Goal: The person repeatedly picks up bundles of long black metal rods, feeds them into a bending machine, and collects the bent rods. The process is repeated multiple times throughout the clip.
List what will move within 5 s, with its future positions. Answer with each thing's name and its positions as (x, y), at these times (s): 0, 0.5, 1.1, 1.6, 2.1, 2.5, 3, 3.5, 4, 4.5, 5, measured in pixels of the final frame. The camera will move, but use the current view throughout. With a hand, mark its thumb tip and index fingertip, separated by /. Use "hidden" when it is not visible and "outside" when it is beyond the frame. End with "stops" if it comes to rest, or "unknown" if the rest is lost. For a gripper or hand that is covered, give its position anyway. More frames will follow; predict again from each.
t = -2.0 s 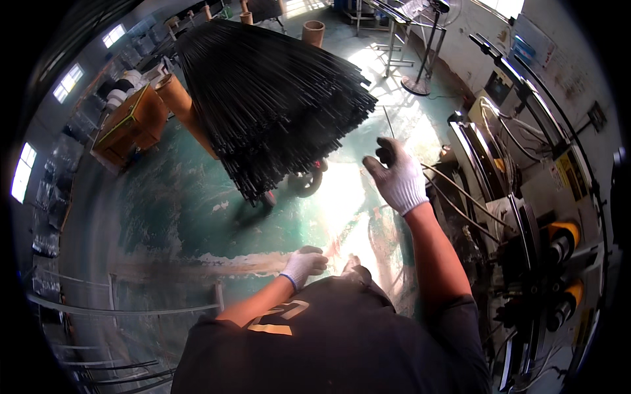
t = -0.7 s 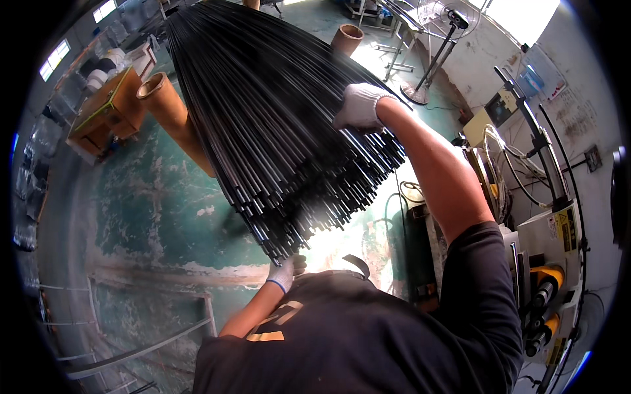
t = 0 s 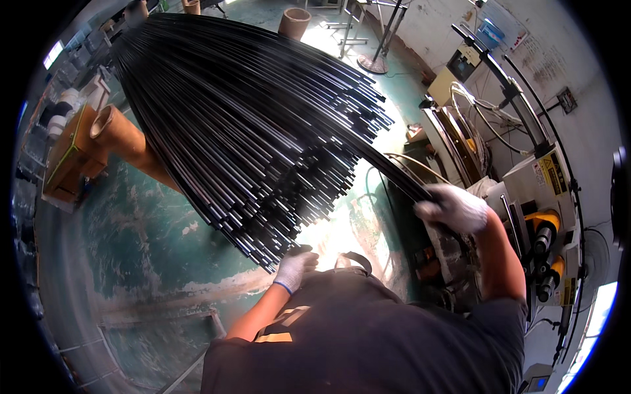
bundle of long black metal rods: (281, 103) (314, 137) (449, 257) (520, 255) (516, 246) (511, 253) (509, 254) (493, 255) (510, 248) (508, 239) (511, 234)
left hand: (310, 254)/(310, 250) (362, 227)/(371, 224) (470, 202)/(468, 196) (516, 155)/(519, 156) (490, 145)/(489, 147) (496, 171)/(493, 177) (483, 144)/(483, 148) (478, 137)/(479, 139) (496, 165)/(495, 169) (438, 86)/(442, 95) (409, 54)/(412, 61)
right hand: (418, 210)/(427, 214) (463, 280)/(474, 286) (483, 354)/(483, 354) (517, 310)/(517, 306) (529, 284)/(528, 281) (520, 275)/(518, 273) (519, 280)/(518, 277) (508, 296)/(505, 295) (493, 292)/(489, 293) (457, 292)/(452, 294) (439, 275)/(435, 277)

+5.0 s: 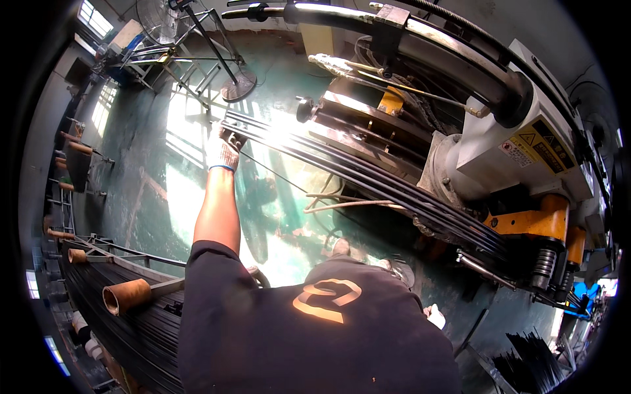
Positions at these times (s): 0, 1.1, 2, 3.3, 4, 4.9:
bundle of long black metal rods: (498, 248) (508, 251) (523, 257) (543, 271) stops
left hand: (215, 123)/(227, 120) (228, 115)/(234, 113) (228, 116)/(232, 113) (293, 196)/(306, 196) (379, 223)/(375, 221) (382, 183)/(400, 185)
right hand: (435, 303)/(431, 310) (440, 284)/(436, 292) (432, 297)/(427, 303) (436, 288)/(435, 292) (440, 315)/(436, 320) (481, 301)/(480, 299)

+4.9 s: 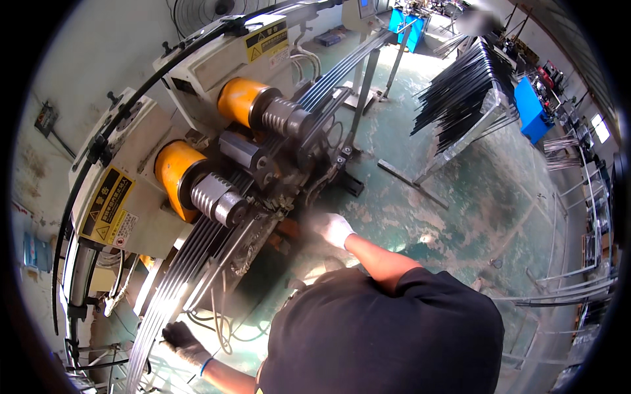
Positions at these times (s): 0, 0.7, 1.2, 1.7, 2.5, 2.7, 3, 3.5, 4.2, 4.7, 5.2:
bundle of long black metal rods: (254, 165) (258, 167) (258, 169) (258, 165) (259, 165) (259, 163) (255, 165) (254, 172) (260, 176) (323, 177) (480, 145)
left hand: (161, 341)/(164, 327) (33, 248)/(37, 240) (97, 93)/(88, 100) (100, 92)/(93, 96) (101, 88)/(95, 95) (91, 63)/(85, 72) (76, 91)/(79, 89) (71, 128)/(75, 128) (57, 159)/(64, 160) (67, 299)/(51, 273) (351, 259)/(353, 251)
right hand: (312, 227)/(316, 222) (268, 140)/(269, 137) (261, 142)/(260, 135) (262, 139)/(260, 135) (261, 140)/(262, 133) (260, 141)/(260, 134) (261, 147)/(260, 144) (261, 155)/(258, 149) (261, 156)/(258, 153) (305, 167)/(301, 164) (474, 128)/(474, 127)

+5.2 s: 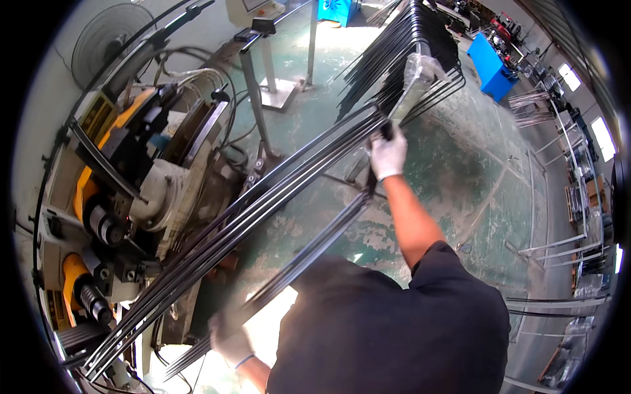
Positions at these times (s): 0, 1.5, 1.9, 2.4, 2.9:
bundle of long black metal rods: (379, 153) (424, 27) (420, 22) hidden hidden
left hand: (218, 325)/(220, 317) (401, 75)/(392, 80) (393, 121)/(383, 125) (375, 295)/(366, 297) (349, 367)/(344, 366)
right hand: (370, 126)/(374, 122) (423, 28)/(427, 24) (421, 30)/(425, 25) (366, 206)/(360, 203) (268, 291)/(260, 283)

